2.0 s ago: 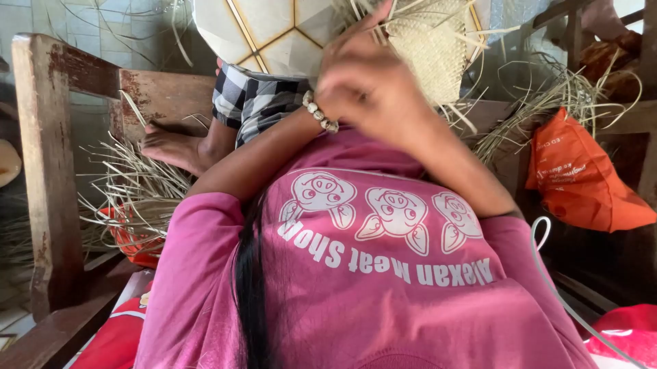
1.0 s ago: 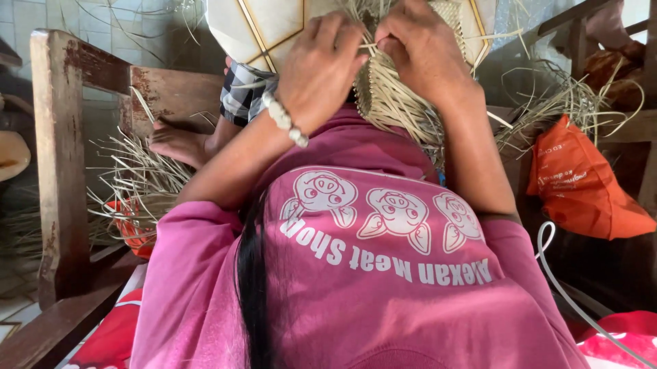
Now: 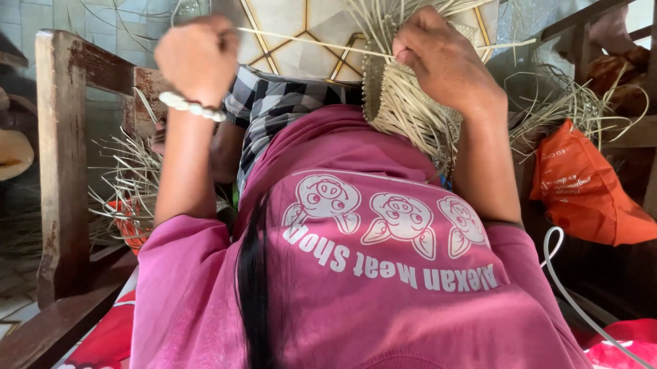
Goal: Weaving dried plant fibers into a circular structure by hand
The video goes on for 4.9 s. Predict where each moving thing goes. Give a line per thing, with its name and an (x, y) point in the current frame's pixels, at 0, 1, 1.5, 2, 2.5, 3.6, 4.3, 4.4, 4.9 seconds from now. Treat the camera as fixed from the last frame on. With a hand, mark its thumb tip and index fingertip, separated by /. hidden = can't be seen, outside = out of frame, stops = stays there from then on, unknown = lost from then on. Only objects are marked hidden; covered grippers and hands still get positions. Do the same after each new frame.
partly woven straw basket: (416, 82) (431, 71) (440, 70) (441, 70) (431, 72) (430, 66) (429, 71) (430, 70) (422, 73)
left hand: (223, 25)/(233, 45) (389, 60)/(384, 69) (397, 73)/(386, 85) (397, 78)/(394, 86) (396, 80)/(381, 96) (391, 78)/(395, 87) (394, 75)/(390, 83) (393, 74)/(389, 77) (383, 69)/(383, 74)
right hand: (404, 52)/(402, 58) (407, 81)/(403, 78) (405, 112)/(405, 75) (430, 80)/(425, 65) (407, 64)/(411, 62) (406, 107)/(403, 103) (403, 66)/(400, 76) (395, 78)/(399, 75) (387, 47)/(393, 44)

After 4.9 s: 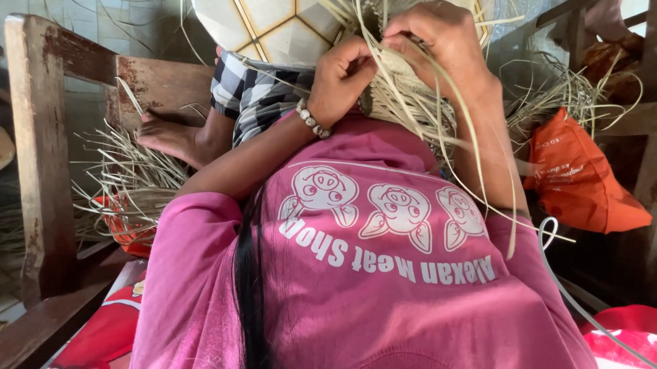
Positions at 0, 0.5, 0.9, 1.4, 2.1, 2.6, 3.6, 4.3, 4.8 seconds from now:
left hand: (376, 62)/(375, 68) (381, 65)/(375, 73) (384, 64)/(383, 63) (390, 62)/(388, 67) (392, 63)/(376, 78) (381, 52)/(383, 44) (391, 60)/(398, 37) (384, 56)/(391, 55) (385, 49)/(386, 54)
right hand: (380, 39)/(386, 36) (376, 40)/(381, 45) (389, 75)/(391, 77) (390, 59)/(395, 60) (384, 52)/(390, 29) (397, 64)/(405, 68) (392, 29)/(394, 40) (399, 28)/(412, 45) outside/(430, 27)

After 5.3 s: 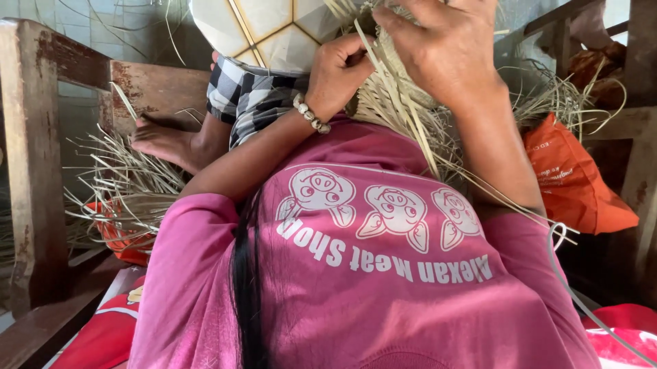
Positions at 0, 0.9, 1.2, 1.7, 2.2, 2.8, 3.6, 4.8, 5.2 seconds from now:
partly woven straw basket: (407, 72) (404, 63) (403, 69) (406, 75) (406, 75) (414, 72) (409, 68) (418, 61) (405, 58)
left hand: (375, 54)/(380, 61) outside (328, 19)/(328, 30) (362, 65)/(363, 57) (362, 67)/(352, 72) (354, 70)/(348, 57) (371, 52)/(371, 49) (369, 47)/(371, 51) (357, 40)/(359, 40)
right hand: (402, 3)/(395, 20) (367, 89)/(368, 92) (405, 38)/(407, 37) (365, 42)/(350, 27) (373, 57)/(334, 20) (385, 43)/(396, 45) (395, 31)/(424, 31) (380, 112)/(382, 115) (455, 137)/(439, 129)

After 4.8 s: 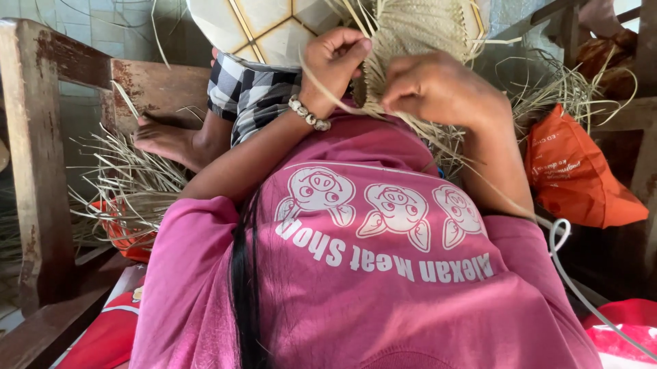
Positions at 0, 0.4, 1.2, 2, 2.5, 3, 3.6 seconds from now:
partly woven straw basket: (419, 56) (406, 53) (408, 54) (408, 56) (403, 64) (407, 66) (428, 55)
left hand: (368, 42)/(370, 46) (356, 35)/(359, 35) (368, 25)/(368, 24) (371, 40)/(368, 35) (375, 45)/(364, 49) (378, 47)/(372, 48) (383, 43)/(365, 64)
right hand: (380, 109)/(382, 112) (458, 133)/(441, 125) (362, 65)/(374, 41) (374, 54)/(377, 50) (391, 13)/(388, 9) (382, 11)/(402, 30) (299, 162)/(295, 173)

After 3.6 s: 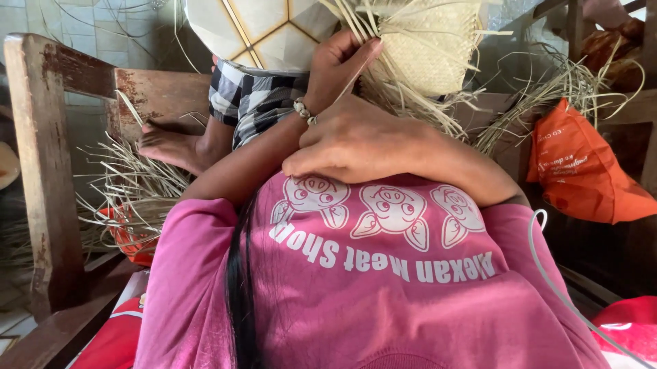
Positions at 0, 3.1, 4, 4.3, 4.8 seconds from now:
partly woven straw basket: (421, 53) (397, 66) (417, 58) (424, 63) (423, 66)
left hand: (377, 43)/(360, 64) outside/(303, 23) (378, 61)/(366, 78) (386, 81)/(379, 88) (388, 82)/(386, 89)
right hand: (295, 164)/(291, 175) (373, 38)/(373, 45) (386, 88)/(389, 87) (410, 72)/(441, 96) (426, 50)/(431, 57)

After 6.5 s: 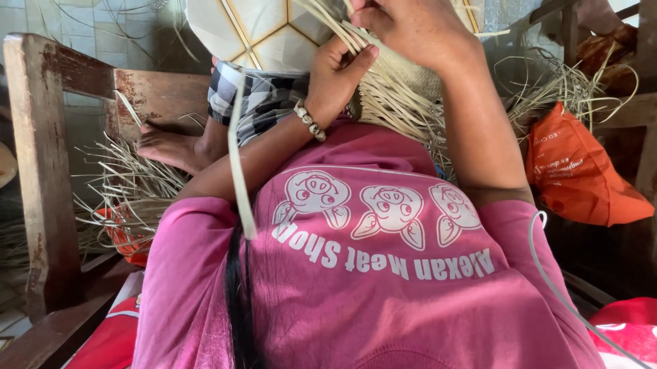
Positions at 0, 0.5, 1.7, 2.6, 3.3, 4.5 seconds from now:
partly woven straw basket: (404, 72) (401, 64) (433, 77) (430, 81) stops
left hand: (373, 49)/(368, 57) (371, 45)/(369, 56) (420, 45)/(399, 65) (406, 65)/(407, 72) (400, 66)/(403, 71) (392, 78)/(373, 92)
right hand: (360, 15)/(364, 19) (408, 20)/(404, 35) (448, 1)/(438, 14) (410, 59)/(409, 47) unknown

